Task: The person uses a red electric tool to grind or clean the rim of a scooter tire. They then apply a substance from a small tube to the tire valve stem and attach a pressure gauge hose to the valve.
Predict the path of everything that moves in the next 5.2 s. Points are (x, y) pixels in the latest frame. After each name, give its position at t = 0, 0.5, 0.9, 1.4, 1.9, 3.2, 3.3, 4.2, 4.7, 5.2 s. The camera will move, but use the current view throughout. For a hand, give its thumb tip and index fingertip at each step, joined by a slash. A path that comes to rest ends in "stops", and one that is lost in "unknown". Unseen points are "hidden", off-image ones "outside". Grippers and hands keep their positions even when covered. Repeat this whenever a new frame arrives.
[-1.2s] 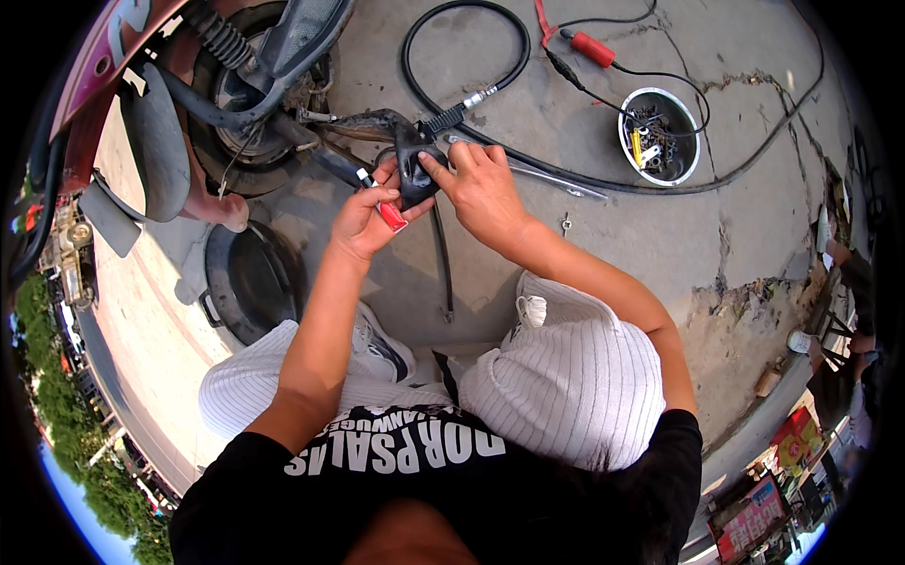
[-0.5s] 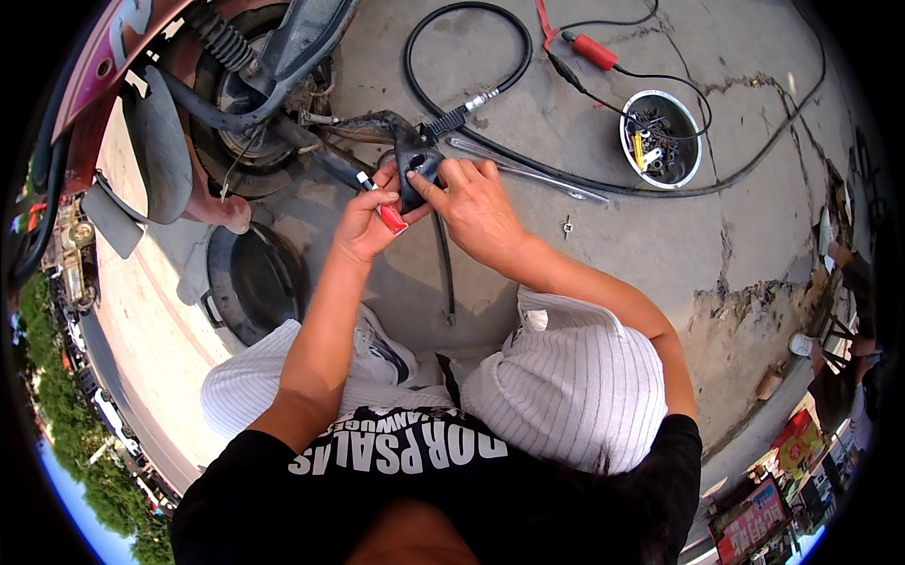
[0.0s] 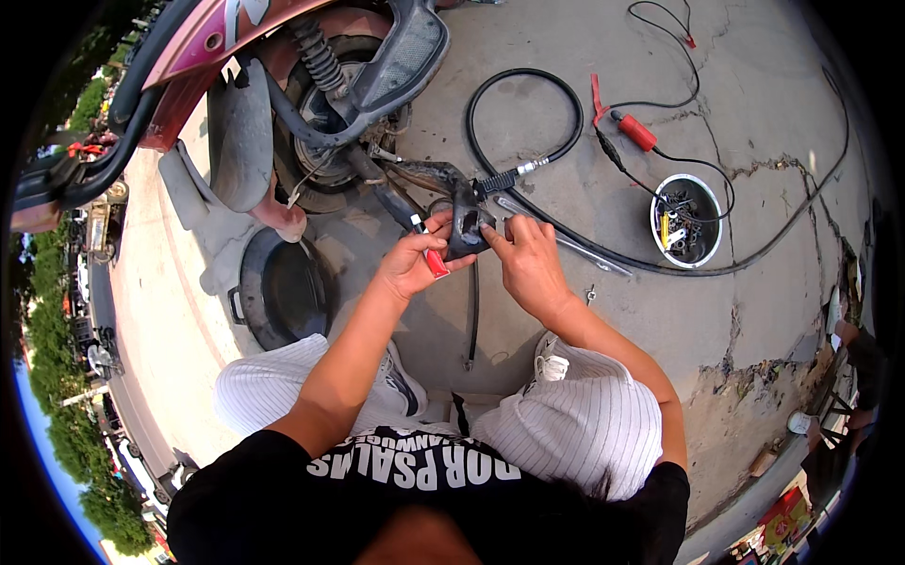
small red and white glue tube: (431, 257) (427, 261) (435, 265) (454, 266) (624, 219) (691, 250) stops
black rubber inner tube: (464, 219) (457, 222) (469, 222) (476, 224) (472, 230) (477, 190) (472, 196) (466, 216) stops
red electric grinder with black cord: (636, 133) (636, 133) (636, 133) (636, 133) (636, 133) (636, 133) (636, 133) (630, 131) (626, 113) (636, 64)
left hand: (445, 245)/(459, 212) (434, 248)/(449, 212) (443, 253)/(457, 217) (468, 248)/(465, 208) (438, 214)/(457, 213) (479, 162)/(481, 177) (475, 164)/(475, 179) (443, 220)/(443, 207) (414, 369)/(439, 332) (350, 356)/(370, 320)
right hand: (510, 254)/(486, 228) (489, 215)/(471, 203) (499, 217)/(501, 223) (466, 279)/(464, 273) (618, 228)/(611, 225) (521, 274)/(514, 275) (522, 274)/(514, 275) (727, 216)/(747, 215) (682, 67)/(676, 66) outside

